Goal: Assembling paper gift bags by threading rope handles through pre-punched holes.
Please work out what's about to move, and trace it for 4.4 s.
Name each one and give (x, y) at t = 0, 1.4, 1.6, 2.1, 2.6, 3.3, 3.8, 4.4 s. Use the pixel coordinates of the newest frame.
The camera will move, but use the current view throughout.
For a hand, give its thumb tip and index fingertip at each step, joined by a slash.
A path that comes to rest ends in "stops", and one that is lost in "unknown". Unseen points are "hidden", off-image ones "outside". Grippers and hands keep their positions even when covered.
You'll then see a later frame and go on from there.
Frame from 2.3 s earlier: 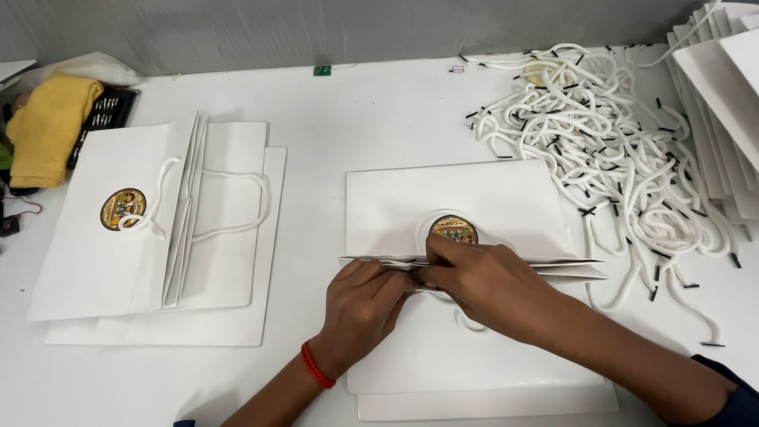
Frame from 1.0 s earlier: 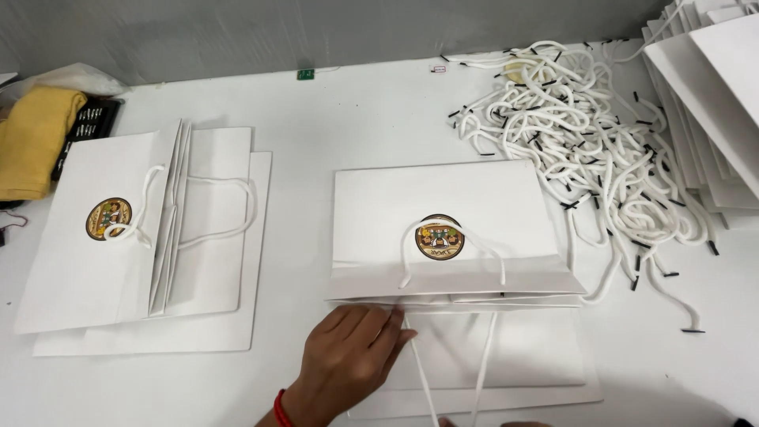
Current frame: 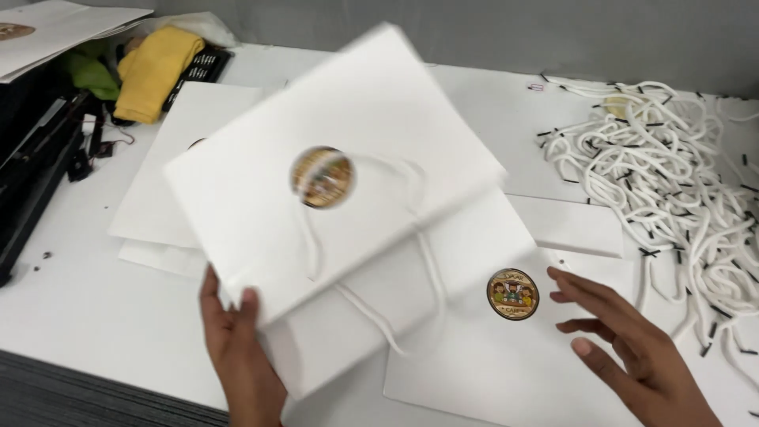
white paper gift bag with round logo: (344, 213) (233, 155) stops
white rope handle with black tips: (409, 344) (323, 125) stops
white rope handle with black tips: hidden (650, 331) (646, 323) (567, 274) (551, 273) (550, 274) (556, 272) (567, 282)
left hand: (255, 289)/(228, 263) (559, 317)/(551, 263) (560, 310)/(548, 262) (541, 280)/(545, 264) (534, 276)/(543, 269) (521, 276)/(537, 276) stops
right hand: (575, 329)/(559, 283) (657, 265)/(664, 247) (665, 255)/(666, 247) (570, 289)/(563, 276) (562, 288)/(565, 276) (565, 285)/(551, 272) (574, 276)/(574, 258) (573, 289)/(583, 286)

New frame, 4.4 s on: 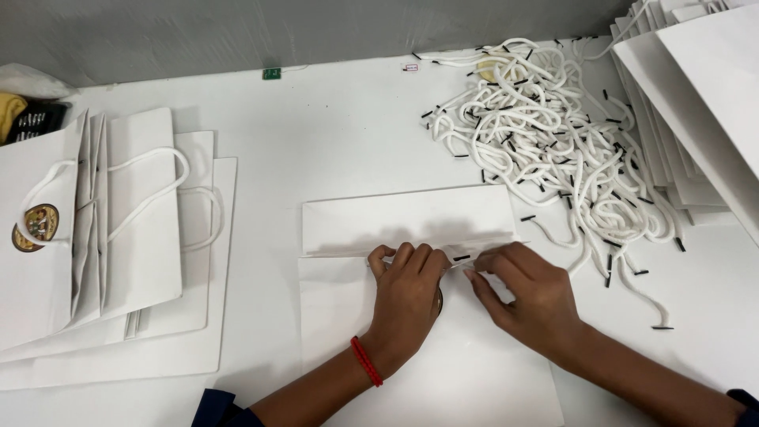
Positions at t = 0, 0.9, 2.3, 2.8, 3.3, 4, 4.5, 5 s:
white rope handle with black tips: (465, 267) (503, 314) (416, 296) (453, 271) (460, 270) (426, 321) (433, 318) (433, 319)
left hand: (427, 274)/(442, 270) (491, 354)/(510, 307) (369, 277)/(372, 266) (352, 280)/(371, 260) (355, 279)/(373, 260) (365, 280)/(375, 269) (382, 281)/(379, 282) (372, 279)/(377, 273)
right hand: (472, 272)/(479, 267) (552, 317)/(554, 305) (401, 295)/(385, 281) (397, 298)/(380, 291) (394, 297)/(381, 288) (379, 271)/(385, 260) (390, 273)/(388, 274) (407, 262)/(411, 246)

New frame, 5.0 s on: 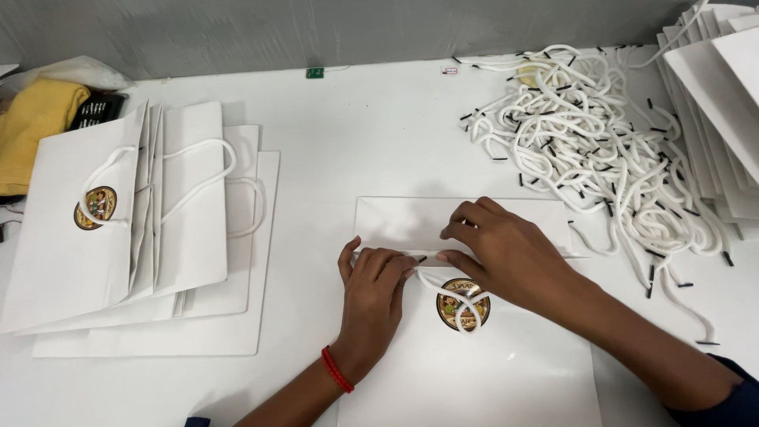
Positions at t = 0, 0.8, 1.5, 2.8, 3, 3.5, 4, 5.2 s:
white paper gift bag with round logo: (467, 313) (435, 311) (453, 286) (463, 295) (461, 294) (455, 289) (454, 288) (459, 279)
white rope handle with black tips: (466, 314) (456, 305) (436, 249) (424, 237) (424, 231) (420, 227) (421, 226) (422, 221)
white rope handle with black tips: hidden hidden hidden hidden (570, 215) (709, 232) (600, 285) (610, 283)
left hand: (407, 272)/(413, 266) (456, 308)/(441, 262) (465, 332)/(467, 305) (494, 289)/(466, 283) (494, 288)/(467, 281) (485, 275)/(458, 272) (486, 276)/(459, 273) (485, 273)/(473, 271)
right hand: (444, 256)/(448, 241) (477, 298)/(479, 223) (508, 331)/(490, 272) (586, 234)/(584, 213) (572, 225)/(571, 207) outside (622, 271)/(620, 259) (519, 281)/(504, 271)

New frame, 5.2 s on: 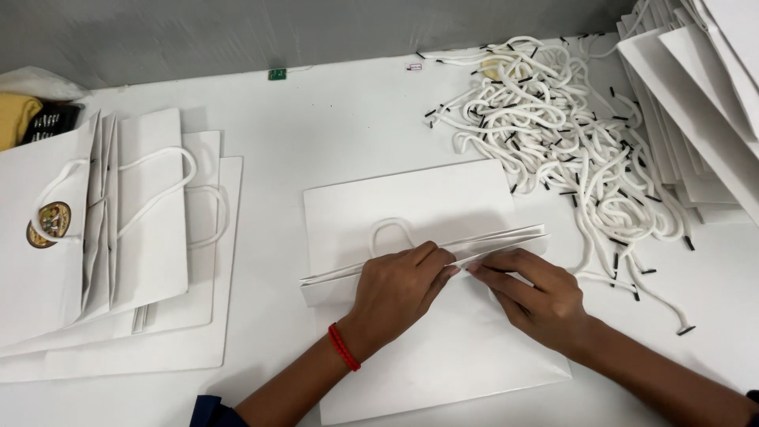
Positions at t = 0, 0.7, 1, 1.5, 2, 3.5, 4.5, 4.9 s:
white rope handle with black tips: (389, 222) (388, 221) (388, 220) (388, 222) (389, 224) (402, 240) (402, 220) (401, 217)
white rope handle with black tips: (575, 273) (589, 273) (590, 274) (592, 275) (583, 276) (444, 361) (440, 311) (386, 301)
left hand: (454, 271)/(443, 269) (452, 278)/(460, 275) (453, 281)/(459, 279) (455, 284)/(457, 283) (453, 284)/(455, 275) (369, 362)/(377, 338) (383, 287)/(390, 280) (381, 288)/(391, 278)
right hand: (489, 276)/(473, 267) (483, 277)/(484, 260) (483, 285)/(476, 270) (482, 288)/(476, 271) (477, 296)/(496, 301) (480, 399)/(460, 379) (412, 365)/(410, 353) (394, 299)/(393, 299)

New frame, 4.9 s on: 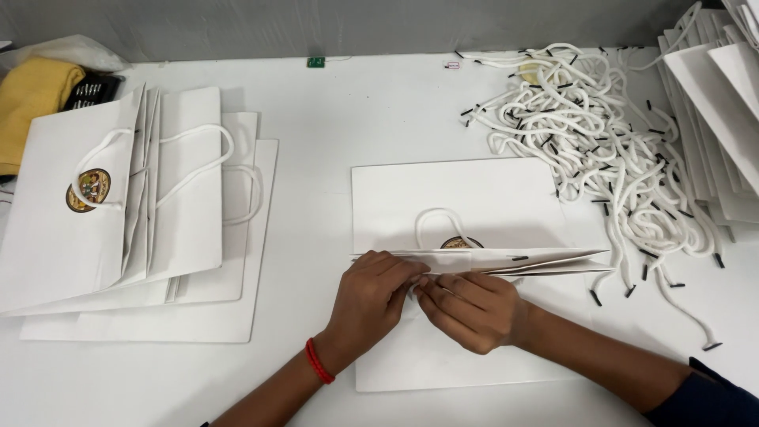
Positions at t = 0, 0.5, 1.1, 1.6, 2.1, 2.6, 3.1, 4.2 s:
white rope handle with black tips: (417, 291) (419, 281) (429, 305) (494, 332) (474, 331) (471, 334) (467, 330) (465, 325)
left hand: (410, 279)/(422, 270) (412, 277)/(422, 272) (422, 288)/(425, 274) (440, 300)/(424, 297) (436, 303)/(425, 306) (427, 307)/(434, 300) (432, 304)/(422, 301) (420, 299)/(423, 295)
right hand: (425, 290)/(425, 289) (424, 298)/(428, 298) (434, 287)/(428, 279) (442, 293)/(437, 285) (442, 300)/(437, 290) (443, 297)/(436, 290) (435, 297)/(433, 287) (453, 292)/(437, 278)

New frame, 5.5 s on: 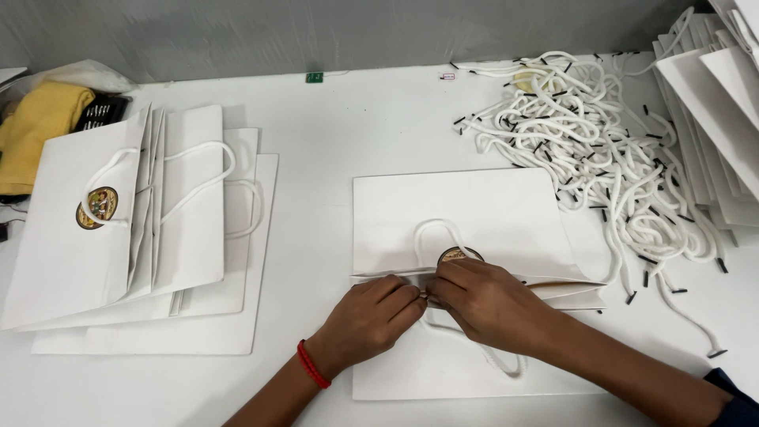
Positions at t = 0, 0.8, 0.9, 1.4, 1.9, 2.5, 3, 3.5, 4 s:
white paper gift bag with round logo: (470, 281) (473, 284) (473, 285) (472, 287) (462, 306) (126, 210) (150, 185) stops
white rope handle with black tips: (231, 154) (231, 154) (231, 154) (231, 154) (231, 154) (222, 151) (233, 112) stops
white rope handle with black tips: (436, 222) (440, 222) (439, 222) (447, 231) (439, 252) (104, 210) (136, 167) stops
white rope handle with black tips: (492, 353) (502, 322) (514, 356) (444, 399) (467, 416) hidden hidden hidden hidden
bunch of flat white paper bags: (721, 101) (721, 101) (721, 101) (721, 101) (721, 101) outside outside outside (694, 263)
left hand: (415, 305)/(417, 303) (408, 302)/(421, 290) (411, 300)/(425, 278) (385, 325)/(384, 312) (368, 337)/(336, 299) (176, 334)/(172, 298) (425, 371)/(425, 314) (497, 312)/(501, 304) (498, 180)/(526, 207)
right hand: (438, 303)/(434, 292) (438, 358)/(417, 326) (438, 383)/(412, 352) (534, 367)/(527, 327) (522, 337)/(543, 307) (531, 335)/(522, 304) (756, 222)/outside outside outside/(679, 418)

